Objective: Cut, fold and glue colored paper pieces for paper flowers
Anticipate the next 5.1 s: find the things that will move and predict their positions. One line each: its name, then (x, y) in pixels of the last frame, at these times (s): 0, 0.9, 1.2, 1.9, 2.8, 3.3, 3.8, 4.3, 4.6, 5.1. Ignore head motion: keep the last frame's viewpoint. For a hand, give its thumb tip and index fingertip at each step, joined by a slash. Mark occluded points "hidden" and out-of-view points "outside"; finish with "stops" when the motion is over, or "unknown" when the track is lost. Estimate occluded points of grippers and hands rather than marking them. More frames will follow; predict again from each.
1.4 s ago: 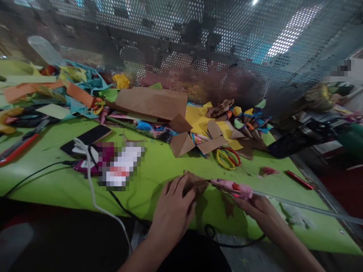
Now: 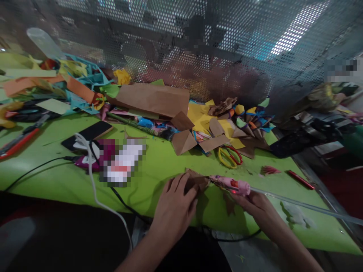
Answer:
pink hot glue gun: (234, 186) (218, 178) (213, 175) (224, 181) (255, 183) (277, 167) (264, 170) stops
folded brown paper piece: (197, 181) (198, 182) (198, 182) (198, 181) (198, 181) (196, 180) (195, 176) (195, 173) (194, 171) (191, 174)
left hand: (194, 197)/(199, 187) (192, 200)/(198, 188) (191, 200)/(198, 187) (192, 199)/(199, 188) (192, 196)/(198, 187) (184, 191)/(190, 181) (183, 183)/(185, 163) (183, 184)/(189, 179) (182, 186)/(189, 180) (184, 195)/(190, 185)
right hand: (231, 193)/(231, 206) (215, 186)/(209, 183) (210, 182)/(207, 181) (221, 188)/(220, 195) (252, 188)/(244, 194) (274, 162)/(266, 165) (263, 169)/(268, 180) (219, 166)/(211, 164) (204, 163)/(196, 163) (199, 173)/(189, 167)

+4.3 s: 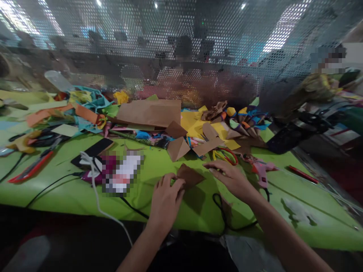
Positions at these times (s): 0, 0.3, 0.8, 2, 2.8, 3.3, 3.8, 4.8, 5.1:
folded brown paper piece: (190, 178) (189, 175) (185, 179) (183, 180) (188, 180) (188, 180) (188, 178) (184, 180) (187, 180)
left hand: (179, 188)/(184, 184) (178, 191)/(185, 184) (180, 199)/(186, 190) (180, 200)/(186, 190) (182, 198)/(187, 190) (180, 198)/(187, 189) (186, 194)/(190, 179) (179, 190)/(184, 181) (179, 190)/(183, 181)
right hand: (210, 168)/(204, 167) (197, 166)/(190, 167) (192, 176)/(184, 172) (191, 183)/(184, 175) (204, 175)/(193, 169) (207, 181)/(196, 177) (206, 183)/(192, 177) (200, 183)/(189, 179) (212, 180)/(203, 175)

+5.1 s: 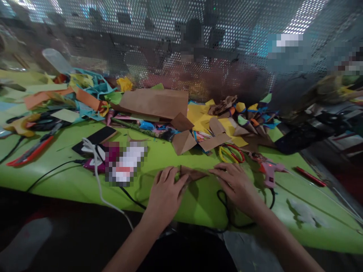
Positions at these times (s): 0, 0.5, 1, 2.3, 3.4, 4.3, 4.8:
folded brown paper piece: (192, 175) (192, 174) (192, 174) (190, 174) (204, 149) (210, 150) (208, 154)
left hand: (183, 184)/(188, 175) (181, 185)/(188, 175) (183, 185)/(188, 175) (181, 181)/(188, 173) (211, 160)/(205, 142) (206, 147)/(211, 158) (206, 148)/(210, 156)
right hand: (218, 176)/(209, 171) (218, 179)/(206, 173) (218, 182)/(205, 175) (193, 183)/(190, 169) (210, 156)/(214, 159) (220, 145)/(217, 147) (216, 150)/(216, 152)

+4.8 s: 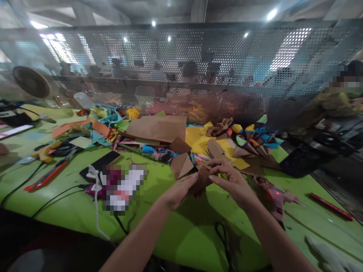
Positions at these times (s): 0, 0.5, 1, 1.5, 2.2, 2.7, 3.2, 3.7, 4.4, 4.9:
folded brown paper piece: (202, 179) (202, 179) (201, 179) (202, 178) (203, 178) (203, 178) (205, 177) (206, 176) (206, 174) (208, 169)
left hand: (199, 173)/(206, 180) (201, 174)/(207, 178) (201, 173)/(208, 178) (202, 174)/(206, 182) (200, 173)/(204, 184) (201, 174)/(205, 182) (201, 175)/(208, 180) (201, 176)/(206, 176) (202, 175)/(206, 171) (196, 168)/(200, 172)
right hand: (210, 176)/(210, 177) (210, 176)/(210, 178) (208, 176)/(209, 177) (205, 180)/(203, 177) (201, 183)/(198, 173) (199, 185)/(196, 166) (201, 184)/(198, 167) (201, 183)/(200, 162) (201, 182)/(199, 168) (210, 169)/(208, 166)

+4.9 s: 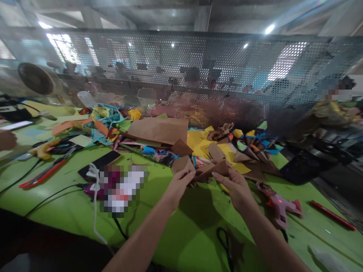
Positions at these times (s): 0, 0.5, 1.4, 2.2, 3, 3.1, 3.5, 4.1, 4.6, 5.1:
folded brown paper piece: (211, 172) (211, 171) (210, 173) (210, 172) (210, 172) (209, 172) (207, 172) (203, 178) (205, 176) (206, 177)
left hand: (199, 171)/(202, 174) (202, 177)/(197, 175) (201, 178)/(197, 176) (197, 175)/(196, 178) (200, 173)/(197, 179) (203, 177)/(204, 176) (202, 174)/(203, 184) (201, 174)/(205, 179) (204, 178)/(204, 182) (204, 177)/(205, 180)
right hand: (213, 172)/(211, 169) (211, 173)/(209, 167) (208, 175)/(207, 172) (211, 173)/(210, 170) (209, 174)/(208, 172) (208, 175)/(206, 173) (211, 173)/(214, 176) (206, 180)/(207, 180) (202, 185)/(198, 178) (201, 184)/(198, 176)

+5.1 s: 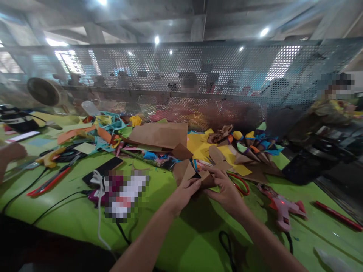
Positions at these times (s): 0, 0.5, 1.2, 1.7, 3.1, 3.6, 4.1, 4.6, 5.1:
left hand: (204, 180)/(206, 183) (204, 180)/(205, 185) (202, 179)/(204, 184) (204, 181)/(207, 183) (200, 177)/(205, 180) (188, 174)/(203, 180) (194, 175)/(203, 180) (200, 178)/(200, 184) (198, 176)/(198, 182)
right hand: (202, 187)/(198, 180) (203, 185)/(200, 180) (206, 181)/(207, 181) (204, 185)/(203, 176) (203, 186)/(207, 191) (205, 195)/(211, 172) (201, 197)/(203, 172) (203, 185)/(202, 183) (206, 184)/(206, 169)

